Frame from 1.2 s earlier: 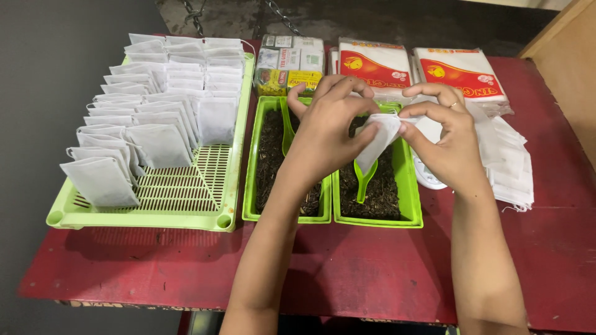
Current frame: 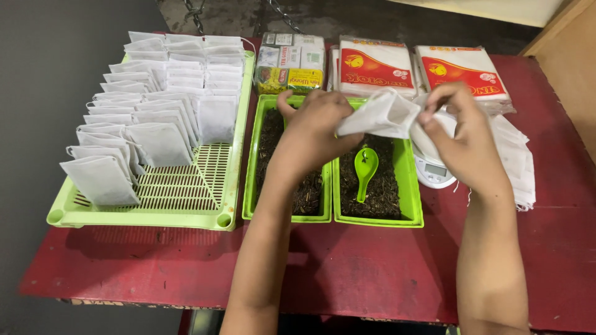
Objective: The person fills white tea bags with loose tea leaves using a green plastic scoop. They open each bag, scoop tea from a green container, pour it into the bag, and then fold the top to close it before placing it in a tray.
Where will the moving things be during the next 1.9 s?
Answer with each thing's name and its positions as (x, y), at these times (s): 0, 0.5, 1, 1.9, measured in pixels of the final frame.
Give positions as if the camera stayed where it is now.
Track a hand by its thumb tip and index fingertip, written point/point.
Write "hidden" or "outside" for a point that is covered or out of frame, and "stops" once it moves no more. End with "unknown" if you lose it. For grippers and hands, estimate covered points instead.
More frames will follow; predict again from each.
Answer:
white drawstring tea bag: (382, 116) (367, 105) (367, 106) (371, 112)
green plastic scoop: (365, 169) (363, 167) (379, 158) (374, 145)
left hand: (361, 137)/(351, 136) (342, 121)/(342, 103) (337, 124)/(345, 115) (343, 129)/(347, 111)
right hand: (421, 112)/(427, 106) (370, 199)/(353, 190) (389, 164)/(377, 159) (402, 135)/(404, 134)

